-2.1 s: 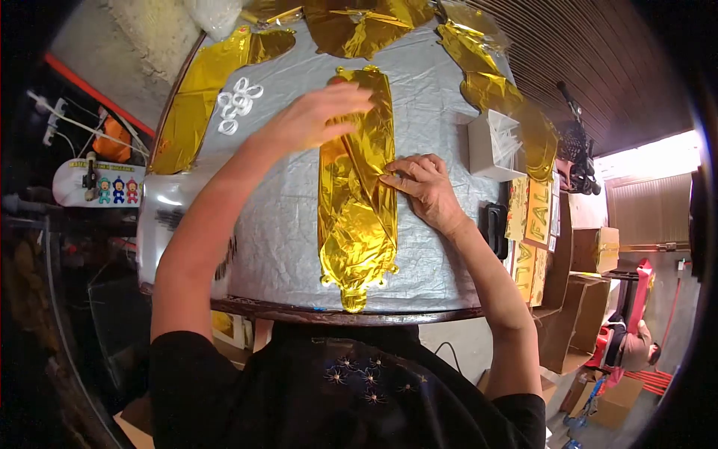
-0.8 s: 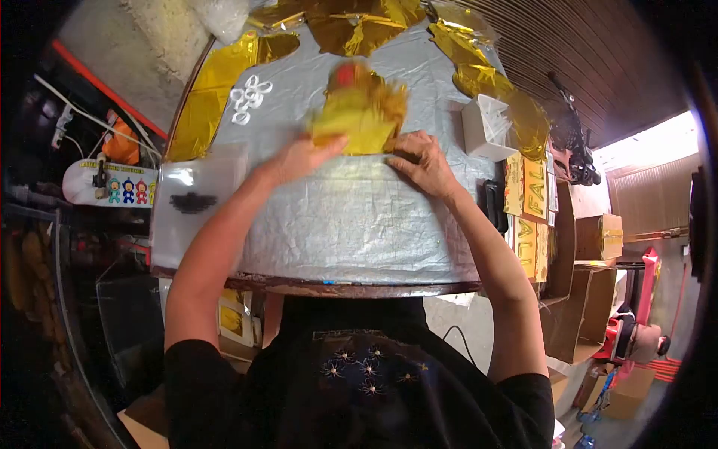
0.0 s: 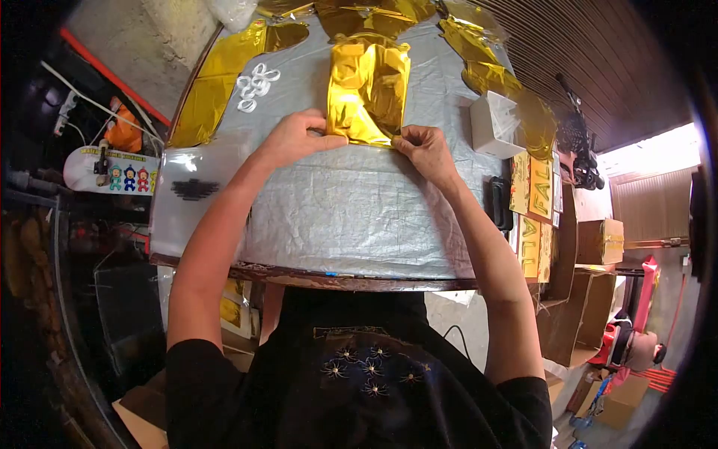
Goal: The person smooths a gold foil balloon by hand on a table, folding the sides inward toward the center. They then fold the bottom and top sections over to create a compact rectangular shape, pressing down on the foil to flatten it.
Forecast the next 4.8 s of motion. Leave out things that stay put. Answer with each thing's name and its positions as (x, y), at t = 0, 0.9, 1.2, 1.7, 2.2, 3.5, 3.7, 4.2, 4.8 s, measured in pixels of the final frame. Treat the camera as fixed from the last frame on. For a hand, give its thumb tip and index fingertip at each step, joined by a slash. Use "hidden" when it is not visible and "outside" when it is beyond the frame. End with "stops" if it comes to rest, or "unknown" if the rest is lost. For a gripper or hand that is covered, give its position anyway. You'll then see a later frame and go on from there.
gold foil balloon: (368, 94) (366, 105) (366, 105) (362, 103) (364, 110) (365, 116) (366, 116) (366, 108) (369, 170)
left hand: (336, 139)/(330, 134) (336, 140)/(323, 143) (338, 141)/(322, 145) (339, 145)/(321, 148) (374, 104)/(383, 91) (384, 96)/(398, 75) (376, 88)/(395, 63) (354, 60)/(331, 31) (314, 145)/(330, 139)
right hand: (394, 142)/(397, 148) (398, 140)/(401, 140) (397, 139)/(403, 142) (365, 145)/(386, 111) (354, 155)/(380, 118) (389, 102)/(401, 102) (388, 93)/(400, 92) (387, 86)/(390, 89) (415, 177)/(407, 162)

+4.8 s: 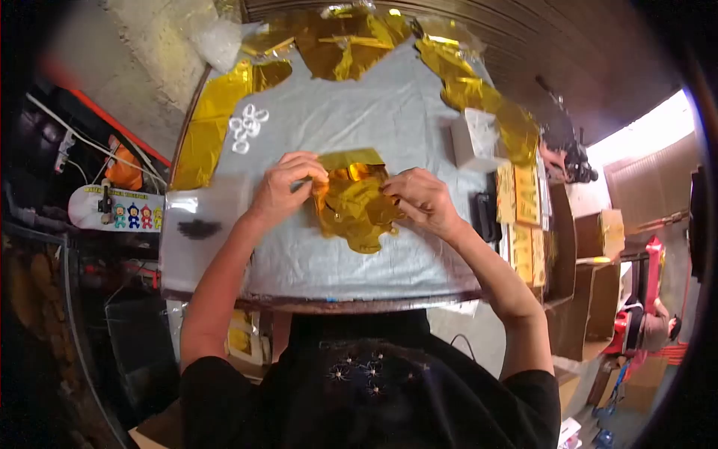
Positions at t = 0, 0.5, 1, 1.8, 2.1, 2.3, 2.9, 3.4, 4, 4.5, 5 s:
gold foil balloon: (357, 202) (361, 214) (356, 214) (364, 211) (365, 211) (365, 206) (356, 168) (356, 172) (350, 177) stops
left hand: (305, 183)/(319, 177) (356, 197)/(364, 175) (333, 182)/(343, 163) (319, 183)/(341, 164) (330, 183)/(356, 170) (338, 161)/(342, 156) (325, 111)/(332, 123) (344, 116)/(344, 106) (328, 111)/(319, 100) (334, 145)/(333, 139) (335, 144)/(334, 137)
right hand: (400, 204)/(390, 191) (394, 223)/(387, 212) (398, 222)/(388, 213) (403, 173)/(381, 155) (392, 174)/(373, 162) (388, 169)/(376, 155) (375, 128)/(375, 134) (382, 135)/(378, 130) (338, 190)/(351, 150) (351, 179)/(366, 148) (332, 187)/(352, 152)

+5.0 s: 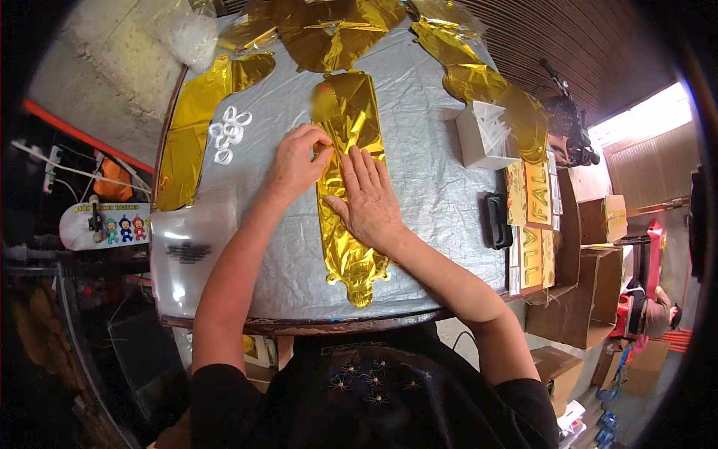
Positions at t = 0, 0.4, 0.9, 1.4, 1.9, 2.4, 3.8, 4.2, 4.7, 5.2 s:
left hand: (328, 148)/(326, 140) (369, 129)/(375, 123) (368, 130)/(373, 119) (350, 174)/(352, 162) (351, 173)/(349, 162) (368, 123)/(373, 119) (325, 168)/(322, 141) (329, 164)/(336, 139) (319, 165)/(334, 149) (333, 194)/(365, 172)
right hand: (328, 197)/(348, 155) (328, 198)/(348, 155) (353, 177)/(374, 140) (361, 166)/(377, 136) (360, 158)/(375, 127) (343, 169)/(364, 132) (332, 193)/(345, 149) (339, 184)/(348, 144) (390, 161)/(375, 153) (393, 162)/(376, 154)

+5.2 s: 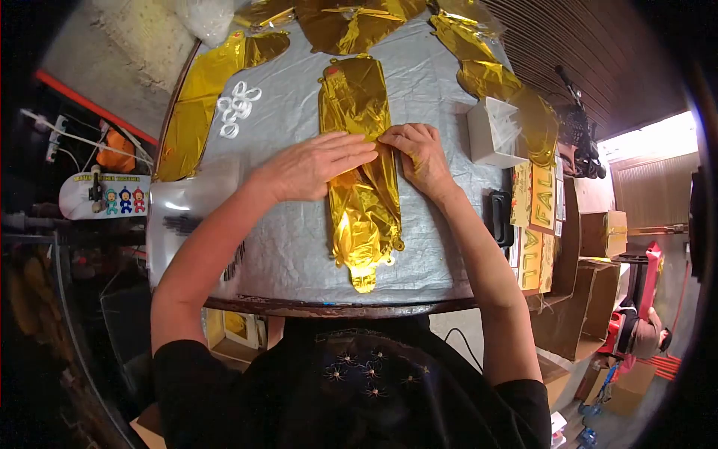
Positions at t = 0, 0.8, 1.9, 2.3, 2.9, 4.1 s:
gold foil balloon: (362, 175) (350, 121) (344, 117) (343, 118) (338, 117) (337, 111)
left hand: (338, 175)/(372, 156) (336, 143)/(340, 135) (320, 161)/(308, 164) (317, 162)/(303, 170) (317, 163)/(301, 171) (333, 153)/(324, 118)
right hand: (400, 150)/(385, 140) (385, 159)/(386, 155) (380, 155)/(383, 155) (378, 153)/(384, 152) (376, 122)/(387, 122) (341, 125)/(358, 95)

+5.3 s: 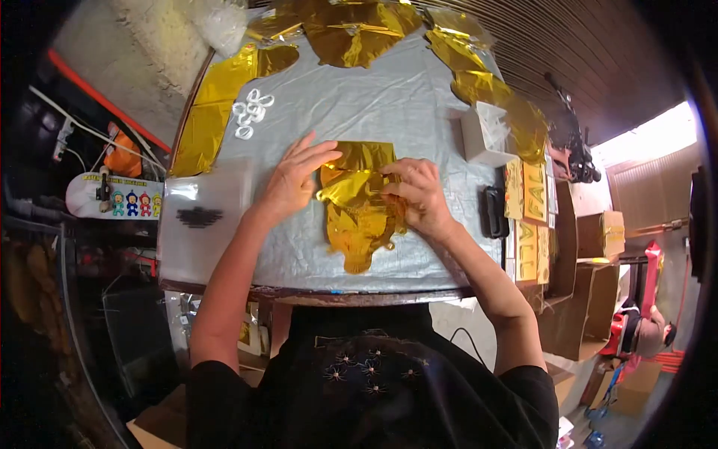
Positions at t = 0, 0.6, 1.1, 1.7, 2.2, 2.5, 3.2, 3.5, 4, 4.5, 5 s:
gold foil balloon: (360, 202) (368, 208) (364, 208) (366, 211) (368, 209) (369, 210) (369, 211) (369, 210) (367, 212) stops
left hand: (304, 175)/(334, 151) (363, 189)/(376, 160) (368, 193)/(378, 163) (378, 194)/(387, 167) (386, 197)/(392, 170) (388, 197)/(398, 172) (394, 203)/(400, 178) (395, 210)/(400, 178) (392, 159)/(396, 154) (391, 163)/(398, 158) (391, 167)/(398, 160)
right hand: (390, 197)/(386, 186) (419, 204)/(405, 178) (408, 209)/(397, 184) (402, 230)/(396, 206) (404, 234)/(398, 214) (404, 238)/(401, 226) (419, 237)/(405, 220) (405, 212)/(400, 196) (403, 211)/(399, 199) (403, 211)/(398, 200) (395, 224)/(386, 190)

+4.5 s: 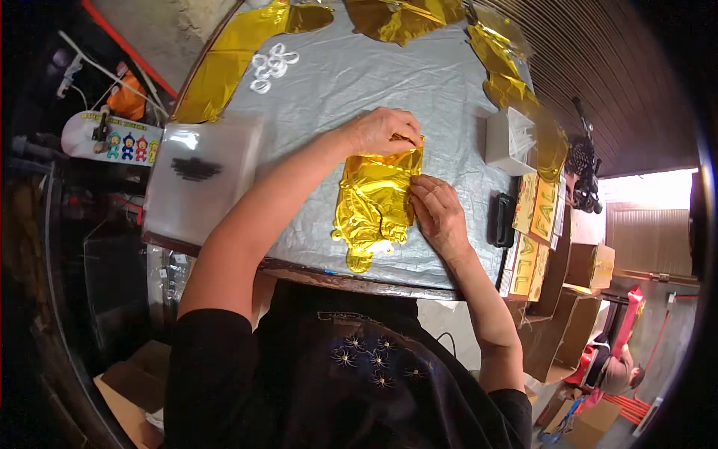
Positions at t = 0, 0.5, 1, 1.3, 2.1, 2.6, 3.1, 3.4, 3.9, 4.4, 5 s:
gold foil balloon: (376, 196) (375, 196) (378, 196) (377, 197) (381, 192) (385, 194) (386, 176) (382, 188) (385, 170) (384, 163) (382, 163)
left hand: (411, 148)/(420, 145) (411, 152)/(420, 147) (412, 152)/(419, 149) (411, 152)/(418, 146) (335, 188)/(355, 183) (353, 202)/(384, 192) (350, 198)/(381, 183) (344, 193)/(356, 178) (345, 195)/(346, 187) (355, 184)/(337, 182) (352, 186)/(337, 185)
right hand: (415, 200)/(414, 187) (404, 211)/(403, 175) (425, 192)/(413, 176) (424, 198)/(414, 181) (424, 195)/(417, 182) (430, 199)/(421, 185) (423, 205)/(420, 193) (419, 205)/(418, 195) (417, 208)/(418, 195) (414, 199)/(416, 195) (413, 196)/(419, 198)

